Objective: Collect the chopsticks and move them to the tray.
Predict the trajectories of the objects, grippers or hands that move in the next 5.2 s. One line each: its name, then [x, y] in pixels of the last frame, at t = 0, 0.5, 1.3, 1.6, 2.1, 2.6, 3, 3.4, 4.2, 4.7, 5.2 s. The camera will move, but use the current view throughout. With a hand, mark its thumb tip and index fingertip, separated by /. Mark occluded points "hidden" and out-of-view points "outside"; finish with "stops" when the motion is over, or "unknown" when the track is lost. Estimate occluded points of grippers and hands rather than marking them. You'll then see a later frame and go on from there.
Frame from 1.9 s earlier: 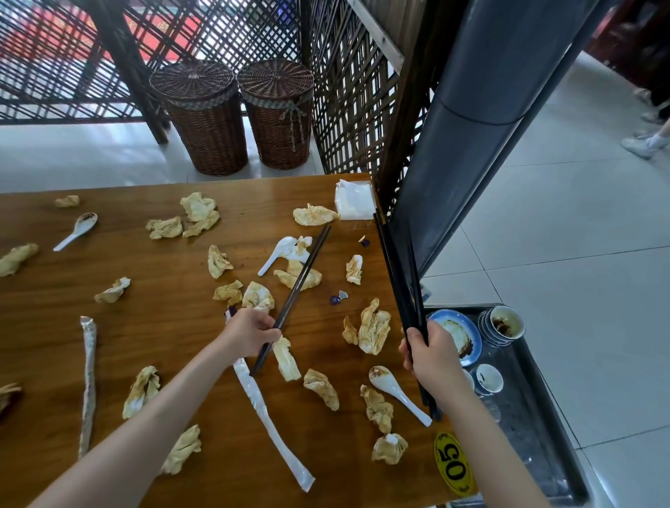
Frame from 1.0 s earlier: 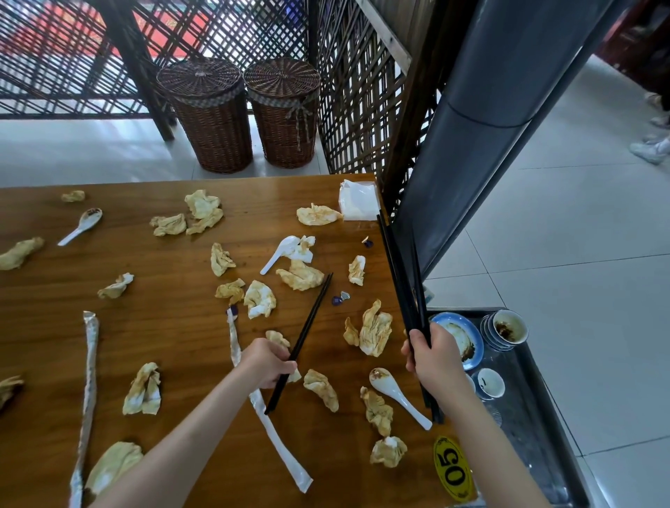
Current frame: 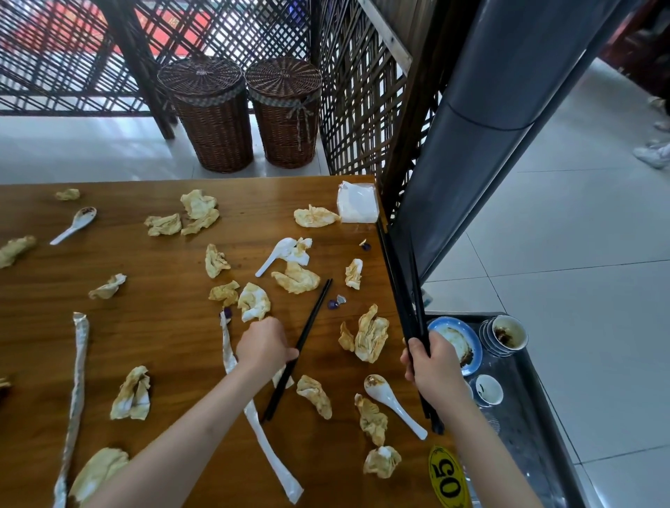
bundle of black chopsticks: [410, 322] [410, 313] [403, 326] [394, 323] [393, 326] [394, 329] [394, 328] [395, 328] [392, 349] [468, 380] [590, 413]
pair of black chopsticks: [298, 348] [301, 346] [290, 323] [330, 309] [355, 307] [355, 305] [356, 307] [358, 305] [372, 337] hidden hidden
left hand: [297, 350]/[282, 345] [306, 323]/[303, 313] [301, 302]/[289, 294] [332, 282]/[326, 284] [361, 292]/[349, 291] [350, 280]/[341, 279] [353, 290]/[350, 286] [351, 279]/[350, 274] [364, 292]/[357, 300] [437, 307]/[429, 315] [539, 354]/[541, 360]
right hand: [412, 334]/[404, 343] [410, 325]/[403, 335] [402, 335]/[394, 345] [393, 332]/[384, 340] [393, 333]/[386, 341] [393, 336]/[386, 344] [392, 333]/[385, 341] [393, 332]/[385, 340] [392, 354]/[384, 364] [457, 387]/[454, 395] [567, 422]/[564, 421]

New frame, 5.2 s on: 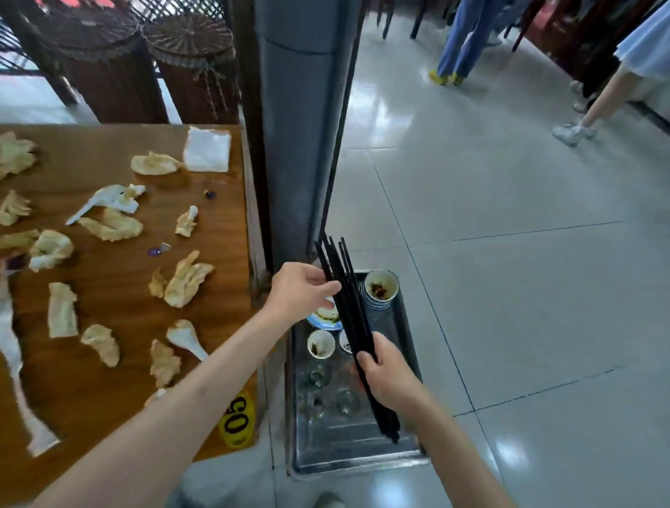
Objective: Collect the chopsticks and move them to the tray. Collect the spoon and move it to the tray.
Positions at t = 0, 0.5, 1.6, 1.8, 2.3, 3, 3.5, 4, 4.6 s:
bundle of black chopsticks: [359, 333] [403, 370] [389, 381] [390, 381] [390, 381] [384, 379] stops
left hand: [337, 285]/[336, 290] [358, 324]/[362, 321] [334, 336]/[338, 333] [335, 337]/[341, 334] [333, 339]/[339, 336] [307, 333]/[315, 328] [67, 394]/[73, 381] outside outside/[3, 338]
right hand: [358, 349]/[350, 347] [402, 379]/[400, 383] [391, 388]/[396, 385] [393, 389]/[399, 381] [395, 389]/[399, 379] [371, 349]/[374, 337] [225, 352]/[238, 315] [123, 334]/[148, 302] [204, 360]/[213, 350]

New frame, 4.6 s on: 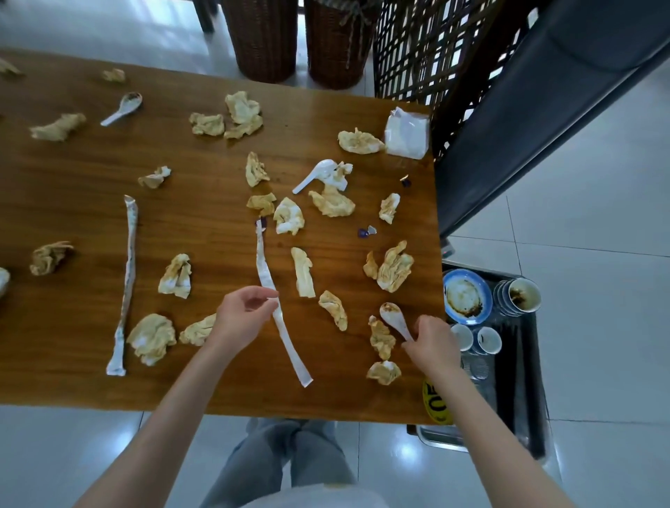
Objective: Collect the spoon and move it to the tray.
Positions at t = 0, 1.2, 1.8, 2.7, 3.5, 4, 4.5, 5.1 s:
white ceramic soup spoon: [399, 324] [364, 212] [366, 205] [328, 197] [210, 179] [197, 173] [201, 177] [186, 175]
white ceramic soup spoon: [315, 174] [315, 174] [318, 169] [224, 176] [116, 104] [129, 109] [134, 111] [122, 125]
white ceramic soup spoon: [124, 108] [124, 108] [124, 108] [124, 108] [124, 108] [124, 108] [131, 106] [118, 123]
left hand: [276, 296]/[278, 291] [285, 189]/[289, 189] [309, 179]/[303, 182] [219, 193]/[215, 190] [111, 117]/[110, 121] [118, 120]/[118, 126] [126, 122]/[121, 123] [112, 133]/[111, 141]
right hand: [404, 340]/[414, 334] [362, 225]/[366, 221] [363, 219]/[367, 214] [326, 216]/[329, 210] [203, 197]/[200, 192] [189, 188]/[194, 184] [193, 190]/[199, 187] [181, 191]/[179, 188]

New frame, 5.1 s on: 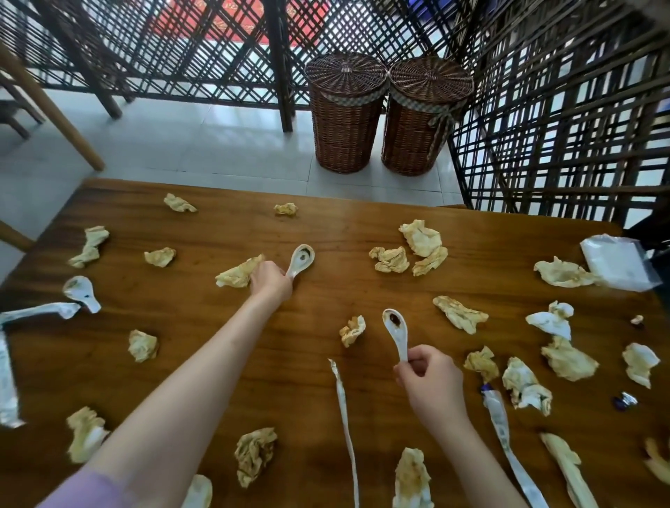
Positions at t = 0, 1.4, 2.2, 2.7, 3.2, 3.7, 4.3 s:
white ceramic soup spoon: [399, 334] [128, 332] [85, 289] [93, 295] [88, 296] [87, 297] [99, 293]
white ceramic soup spoon: [298, 263] outside outside outside stops
white ceramic soup spoon: [299, 264] outside outside outside stops
left hand: [290, 274]/[285, 280] outside/[3, 369] outside/[8, 328] outside/[7, 325] outside/[10, 325] stops
right hand: [399, 358]/[396, 353] [129, 356]/[132, 352] [106, 293]/[101, 291] [108, 298]/[108, 296] [93, 296]/[105, 293] [78, 298]/[103, 297] [91, 310]/[117, 301]

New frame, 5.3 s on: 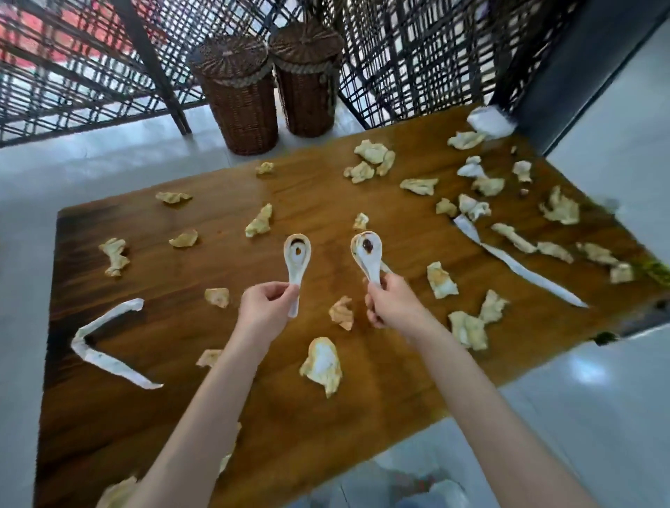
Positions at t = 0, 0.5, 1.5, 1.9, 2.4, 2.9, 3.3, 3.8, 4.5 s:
white ceramic soup spoon: [371, 261] [612, 298] outside outside outside [668, 280] [667, 285] [666, 292] [664, 294]
white ceramic soup spoon: [296, 266] [504, 284] outside outside [669, 278] [640, 296] [635, 309] [629, 324] [624, 321]
white ceramic soup spoon: [296, 267] [500, 285] outside outside [665, 280] [636, 298] [632, 311] [627, 325] [622, 322]
white ceramic soup spoon: [367, 261] [615, 298] outside outside outside [668, 280] [666, 285] [665, 292] [663, 294]
left hand: [295, 279]/[298, 284] [512, 298]/[503, 303] outside outside outside [646, 306]/[653, 304] [638, 316]/[639, 315] [623, 320]/[616, 320] [615, 314]/[607, 313]
right hand: [370, 279]/[361, 283] [614, 320]/[602, 321] outside outside outside outside outside outside outside

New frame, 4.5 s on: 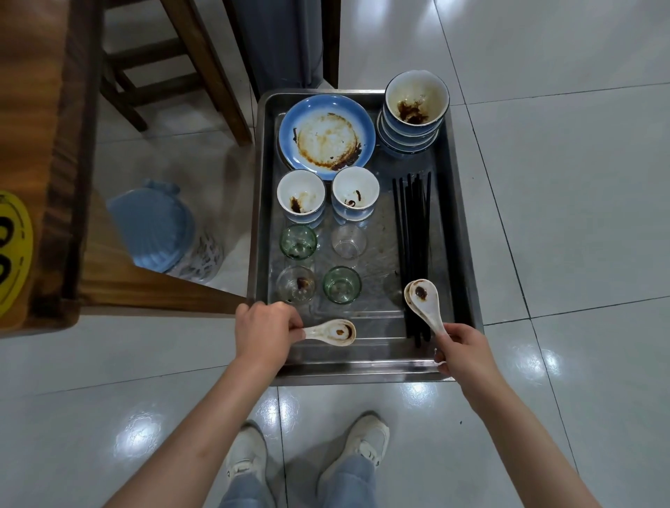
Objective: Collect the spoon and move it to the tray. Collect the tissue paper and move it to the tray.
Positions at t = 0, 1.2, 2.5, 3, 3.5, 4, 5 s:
white ceramic soup spoon: [427, 307] [417, 304] [327, 331] [325, 333] [320, 323] stops
white ceramic soup spoon: [423, 307] [412, 304] [324, 328] [322, 330] [315, 331] stops
left hand: [306, 318]/[302, 312] [287, 310]/[283, 296] [216, 118]/[230, 111] [214, 111]/[229, 107] [206, 116]/[221, 108] outside unknown
right hand: [433, 328]/[425, 330] [418, 331]/[414, 324] [300, 333]/[298, 341] [290, 335]/[300, 344] [312, 336]/[326, 341] [365, 157]/[433, 91] unknown

